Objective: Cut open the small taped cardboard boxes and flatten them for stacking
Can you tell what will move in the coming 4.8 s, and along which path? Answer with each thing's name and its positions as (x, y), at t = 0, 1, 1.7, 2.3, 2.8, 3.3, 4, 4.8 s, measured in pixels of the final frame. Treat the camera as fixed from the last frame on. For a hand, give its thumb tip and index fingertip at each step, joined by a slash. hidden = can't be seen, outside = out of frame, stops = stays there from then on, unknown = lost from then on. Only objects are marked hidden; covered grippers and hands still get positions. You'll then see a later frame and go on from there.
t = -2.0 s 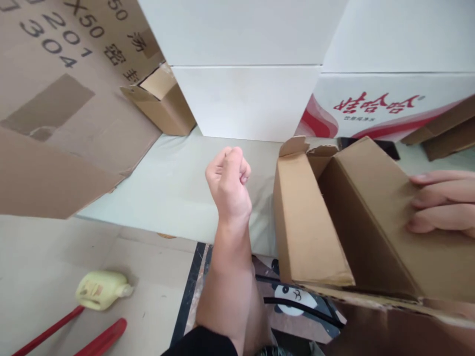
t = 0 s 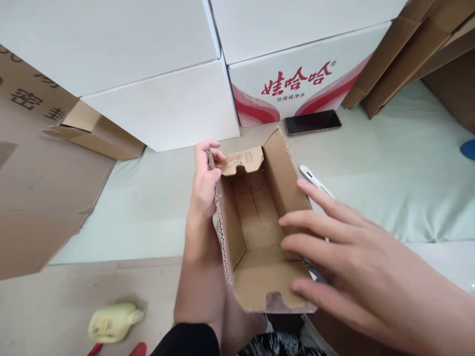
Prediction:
small brown taped cardboard box: (256, 220) (256, 206) (252, 203) (270, 194) (262, 178) (241, 166) (246, 172) (288, 188)
white utility knife: (315, 182) (315, 182) (315, 182) (315, 182) (315, 182) (315, 182) (308, 176) (424, 167)
left hand: (224, 169)/(212, 149) (241, 166)/(232, 145) (241, 165)/(237, 153) (249, 174)/(250, 166) (200, 160)/(198, 162) (194, 153)/(202, 143) (228, 176)/(233, 152) (272, 191)/(280, 159)
right hand: (290, 277)/(297, 263) (281, 235)/(254, 210) (254, 260)/(232, 238) (261, 246)/(241, 235) (269, 229)/(262, 199) (274, 207)/(280, 182) (306, 190)/(298, 181) (403, 139)/(391, 149)

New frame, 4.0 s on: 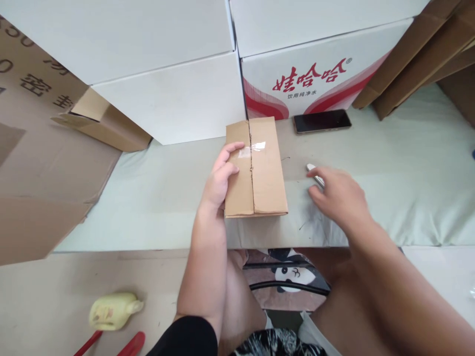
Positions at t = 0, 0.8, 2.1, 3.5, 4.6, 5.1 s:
small brown taped cardboard box: (255, 168) (298, 185) (314, 198) (293, 194) (304, 191) (306, 188)
white utility knife: (316, 175) (439, 168) hidden (336, 181) stops
left hand: (237, 170)/(243, 147) (282, 187)/(291, 156) (310, 196)/(307, 163) (294, 194)/(277, 155) (275, 182)/(275, 148) (267, 178)/(265, 174)
right hand: (313, 189)/(305, 179) (423, 139)/(408, 149) unknown

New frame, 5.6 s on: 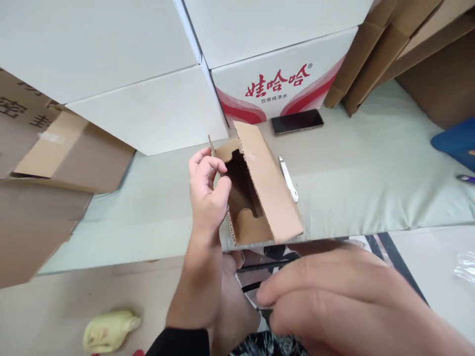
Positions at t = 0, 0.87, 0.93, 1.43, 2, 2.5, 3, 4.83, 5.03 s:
small brown taped cardboard box: (254, 186) (261, 167) (266, 172) (260, 210) (267, 215) (260, 198) (234, 188) (235, 179) (236, 177)
left hand: (229, 181)/(225, 178) (207, 169)/(200, 159) (195, 166)/(188, 155) (174, 185)/(220, 181) (206, 192)/(217, 194) (206, 169)/(199, 170) (178, 160)/(195, 165) (169, 166)/(183, 177) unknown
right hand: (300, 294)/(266, 313) (273, 204)/(263, 201) (282, 199)/(270, 199) (330, 179)/(306, 200) (368, 165)/(363, 191) (351, 158)/(360, 146) (291, 189)/(282, 162) (296, 171)/(302, 158) (293, 173)/(301, 168)

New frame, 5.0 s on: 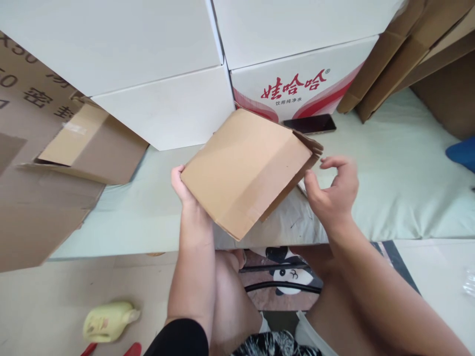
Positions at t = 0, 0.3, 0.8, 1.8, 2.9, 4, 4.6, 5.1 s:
small brown taped cardboard box: (250, 174) (252, 171) (249, 178) hidden (261, 197) hidden hidden hidden
flattened brown cardboard box: (416, 57) (416, 57) (416, 57) (416, 57) (416, 57) (416, 57) (416, 57) outside
right hand: (307, 172)/(317, 168) (279, 187)/(280, 182) (263, 212)/(259, 210) (267, 243)/(291, 254) (291, 186)/(286, 183) unknown

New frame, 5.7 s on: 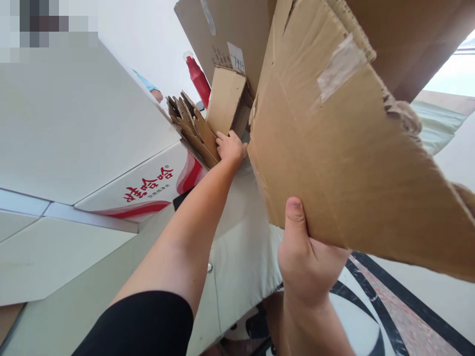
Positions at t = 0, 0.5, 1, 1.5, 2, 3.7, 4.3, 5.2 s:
small brown taped cardboard box: (345, 153) (299, 172) (240, 150) (235, 166) (244, 157) (210, 144) (193, 145) (168, 147)
flattened brown cardboard box: (226, 107) (210, 121) (215, 126) (217, 135) (229, 141) (197, 142) (186, 147) (166, 156)
left hand: (246, 143)/(235, 133) (232, 138)/(221, 133) (231, 155)/(221, 148) (239, 195)/(241, 172) (243, 208)/(253, 188) (230, 176)/(222, 192) unknown
right hand: (290, 201)/(311, 174) (273, 208)/(301, 176) (255, 197)/(257, 180) (242, 201)/(241, 183) (239, 208)/(241, 182) (225, 195)/(225, 177) (227, 196)/(228, 187) (192, 258)/(198, 250)

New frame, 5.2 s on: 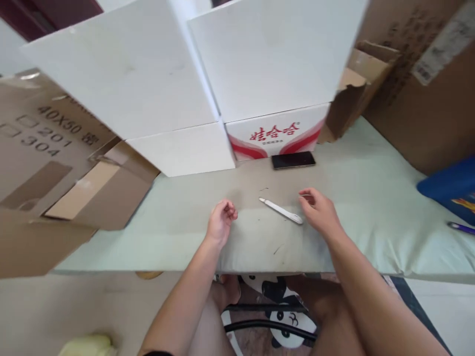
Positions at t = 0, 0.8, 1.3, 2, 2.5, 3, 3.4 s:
small brown taped cardboard box: (100, 195) (100, 195) (123, 200) (188, 205) (229, 227) (226, 225) (221, 222)
left hand: (230, 200)/(230, 208) (113, 228)/(111, 234) (84, 249)/(85, 257) (47, 240)/(66, 250) (211, 210)/(215, 197) (187, 211)/(178, 185) (181, 191)/(184, 175)
right hand: (301, 197)/(299, 195) (127, 220)/(121, 222) (98, 208)/(88, 212) (171, 221)/(177, 228) (233, 226)/(228, 248) (225, 300)/(238, 255) (229, 250)/(225, 249)

